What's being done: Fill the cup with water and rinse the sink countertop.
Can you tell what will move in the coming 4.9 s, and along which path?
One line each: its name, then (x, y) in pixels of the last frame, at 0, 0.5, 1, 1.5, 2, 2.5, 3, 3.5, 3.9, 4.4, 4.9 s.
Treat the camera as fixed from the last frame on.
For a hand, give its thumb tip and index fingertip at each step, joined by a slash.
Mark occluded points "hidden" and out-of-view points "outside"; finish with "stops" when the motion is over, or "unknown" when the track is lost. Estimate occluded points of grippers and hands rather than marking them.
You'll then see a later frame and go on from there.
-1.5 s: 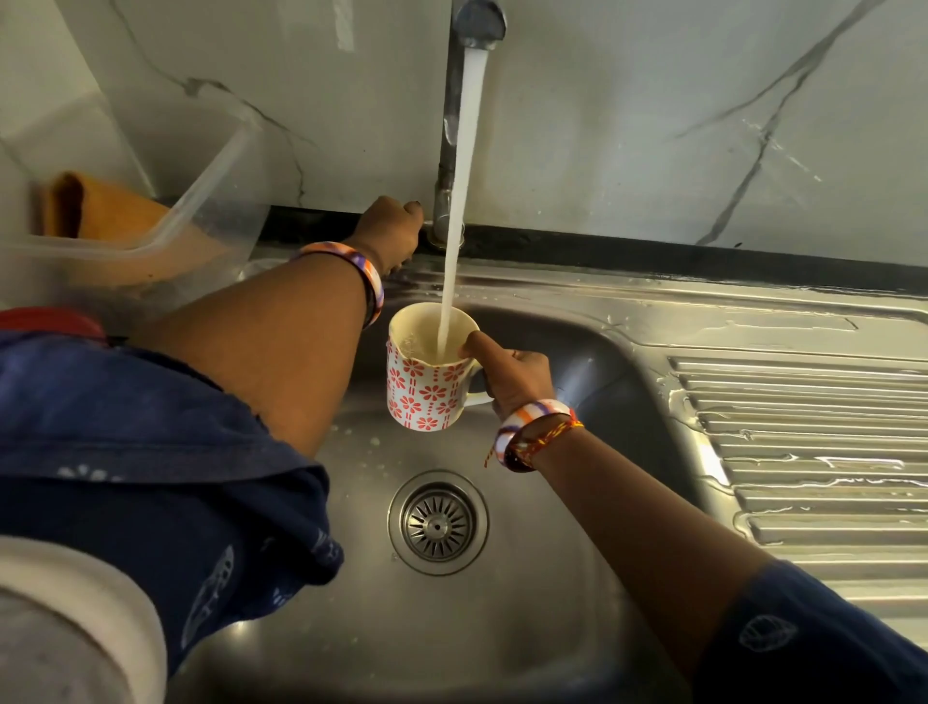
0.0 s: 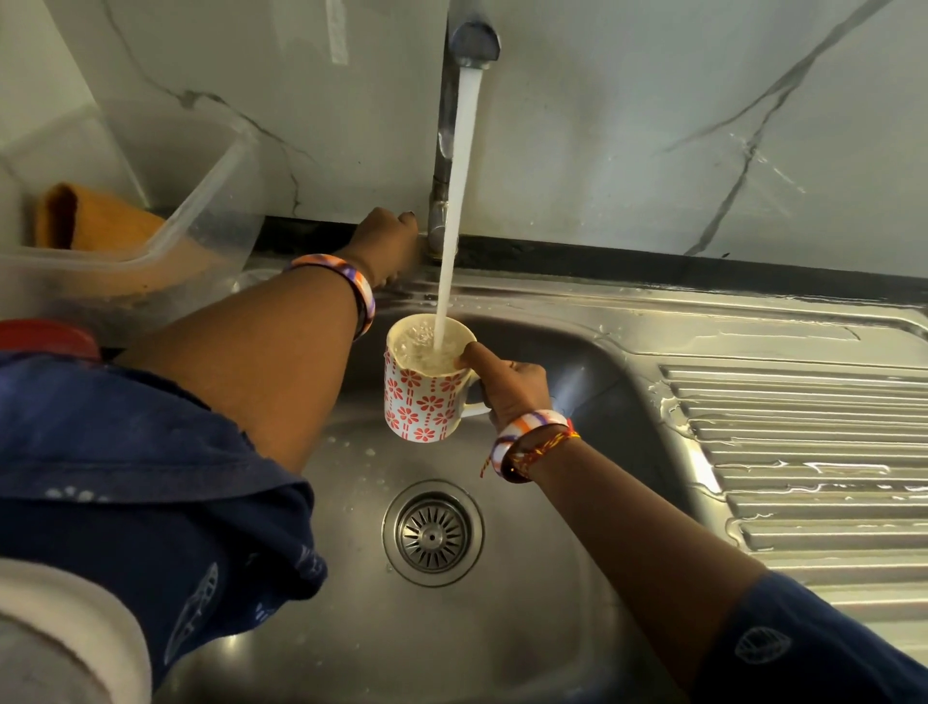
white mug with red flowers: (428, 379) (453, 366) outside outside outside outside outside outside outside (874, 318) outside
chrome tap lever: (425, 235) (438, 233) (437, 216) stops
left hand: (406, 213)/(411, 251) (464, 191)/(456, 237) (841, 438)/(832, 413) outside/(887, 458) (832, 460)/(757, 403) outside outside/(899, 373) (862, 368)/(819, 352) (906, 363)/(862, 323) (676, 344)/(624, 318) (880, 485)/(798, 402)
right hand: (458, 344)/(464, 382) (494, 325)/(492, 355) outside outside outside outside outside outside outside (863, 286)/(915, 300) outside

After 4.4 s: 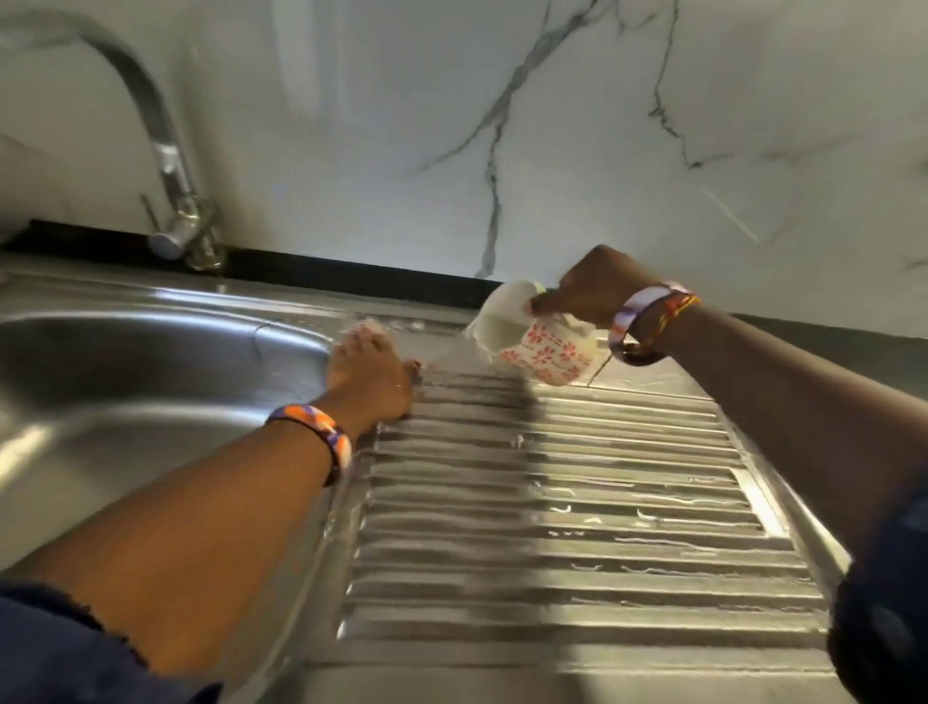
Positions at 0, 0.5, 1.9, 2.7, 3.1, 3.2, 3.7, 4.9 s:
white mug with red flowers: (534, 335) (595, 402) outside (105, 382) (91, 360) (87, 362) (71, 352) (63, 350)
chrome tap lever: (155, 221) (155, 221) (155, 221) (168, 227) (141, 241) (134, 241) stops
left hand: (418, 361)/(383, 335) (500, 503)/(467, 417) outside (159, 219)/(169, 241) (142, 240)/(136, 251) (142, 237)/(128, 248) stops
right hand: (523, 304)/(564, 318) (568, 376)/(611, 371) outside (120, 325)/(150, 350) (123, 319)/(128, 361) (116, 317)/(127, 361) (108, 315)/(102, 348) (102, 312)/(93, 342)

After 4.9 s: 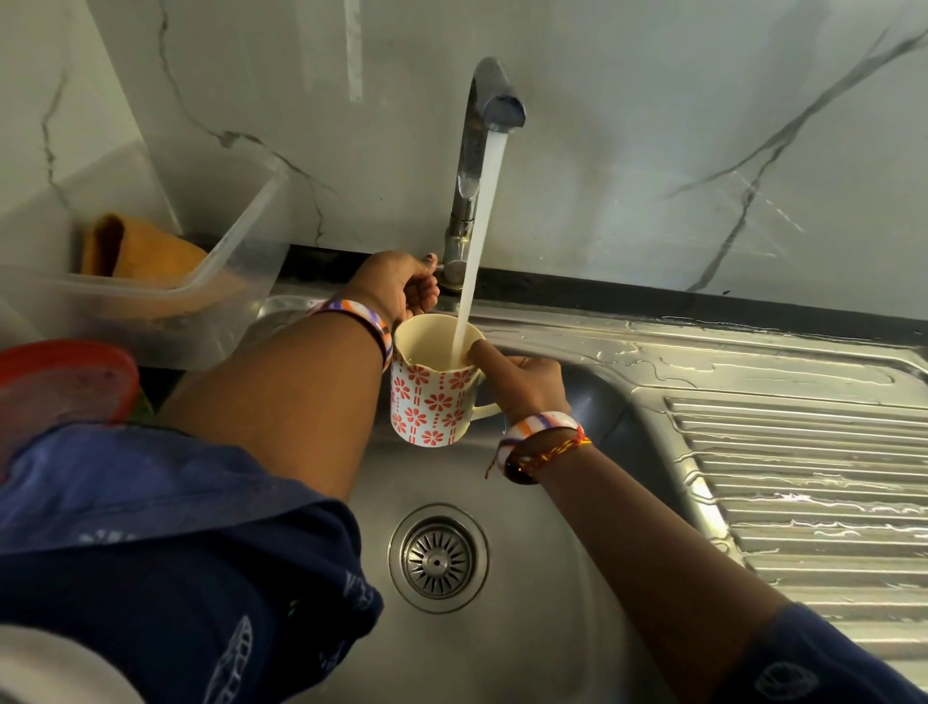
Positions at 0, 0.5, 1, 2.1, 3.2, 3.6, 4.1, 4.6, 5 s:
white mug with red flowers: (435, 382) (435, 384) (434, 382) (539, 374) (305, 378) (261, 587) outside outside outside
chrome tap lever: (441, 269) (441, 268) (441, 268) (461, 258) (453, 255) stops
left hand: (438, 263)/(440, 278) (440, 264)/(442, 278) (438, 262)/(441, 276) (465, 250)/(452, 260) (262, 426)/(263, 393) (157, 622)/(161, 567) outside outside outside
right hand: (463, 343)/(467, 374) (465, 346)/(470, 378) (463, 340)/(466, 374) (573, 323)/(581, 351) (251, 341)/(289, 328) (185, 547)/(239, 508) outside outside outside

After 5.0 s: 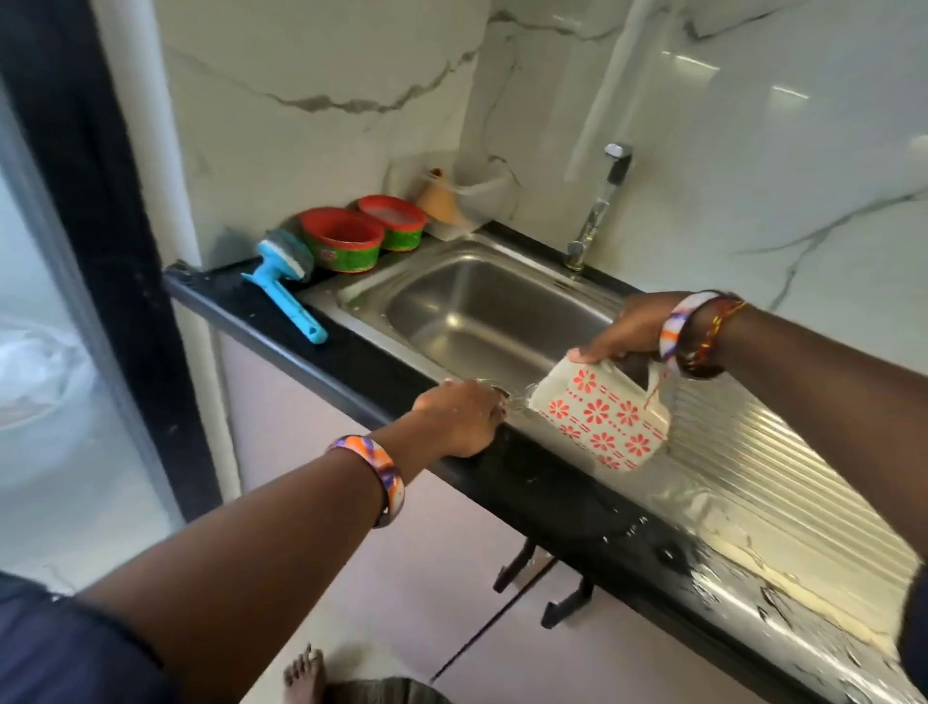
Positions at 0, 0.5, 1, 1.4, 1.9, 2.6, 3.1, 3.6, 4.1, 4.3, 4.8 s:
white mug with red flowers: (600, 411) (428, 286) (477, 210) (554, 258) (539, 287) (533, 298) stops
left hand: (492, 400)/(487, 404) (353, 319)/(352, 316) (403, 292)/(412, 283) (513, 254)/(501, 259) (580, 232)/(573, 251) (566, 240)/(564, 245) stops
right hand: (558, 351)/(588, 359) (375, 253)/(400, 243) (472, 185)/(479, 183) (551, 243)/(569, 253) (560, 278)/(558, 291) (556, 290)/(547, 306) stops

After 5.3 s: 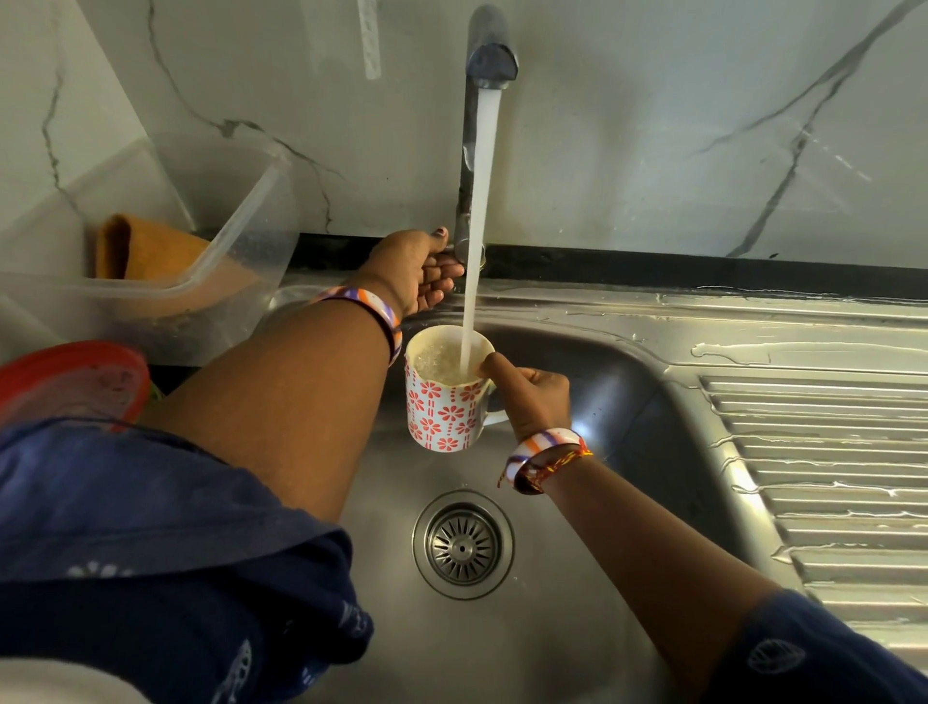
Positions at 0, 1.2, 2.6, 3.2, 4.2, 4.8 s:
white mug with red flowers: (448, 389) (512, 391) (833, 487) (768, 379) (294, 600) outside
chrome tap lever: (451, 248) (469, 238) stops
left hand: (445, 238)/(460, 261) (455, 309)/(459, 334) (703, 389)/(715, 414) (675, 368)/(689, 387) (256, 650)/(280, 656) (810, 590)/(838, 593)
right hand: (480, 355)/(481, 393) (545, 341)/(550, 375) (836, 351)/(899, 385) (703, 314)/(758, 313) (201, 636)/(299, 566) outside

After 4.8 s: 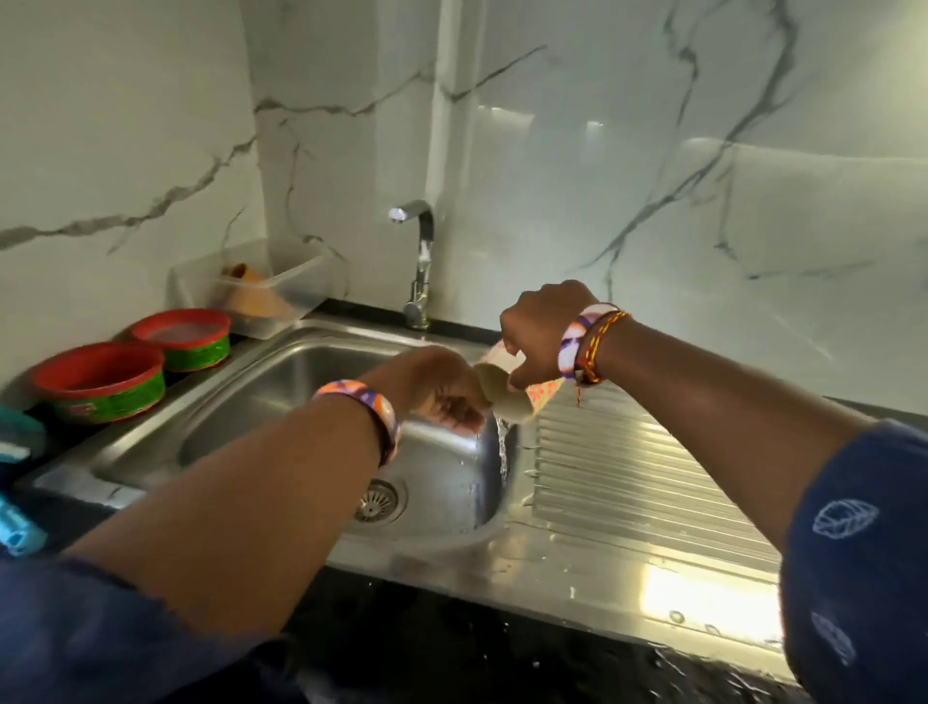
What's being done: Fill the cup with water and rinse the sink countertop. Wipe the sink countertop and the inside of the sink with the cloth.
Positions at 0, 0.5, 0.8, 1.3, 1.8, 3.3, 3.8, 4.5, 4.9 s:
white mug with red flowers: (516, 385) (534, 285) (517, 295) (464, 347) (328, 301) (333, 280) stops
orange cloth: (254, 292) (254, 292) (254, 292) (254, 292) (254, 292) (323, 202) (486, 339) (383, 346) (327, 345)
left hand: (479, 415)/(483, 410) (501, 348)/(497, 353) (481, 331)/(480, 335) (410, 380)/(413, 375) (268, 290)/(269, 275) (282, 183)/(288, 175) (304, 370)/(297, 349) (261, 354)/(271, 356) (270, 351)/(276, 354)
right hand: (500, 383)/(505, 347) (518, 315)/(532, 300) (507, 300)/(514, 276) (448, 346)/(466, 323) (354, 274)/(354, 287) (304, 154)/(277, 179) (493, 357)/(488, 354) (331, 378)/(336, 386) (328, 350)/(321, 337)

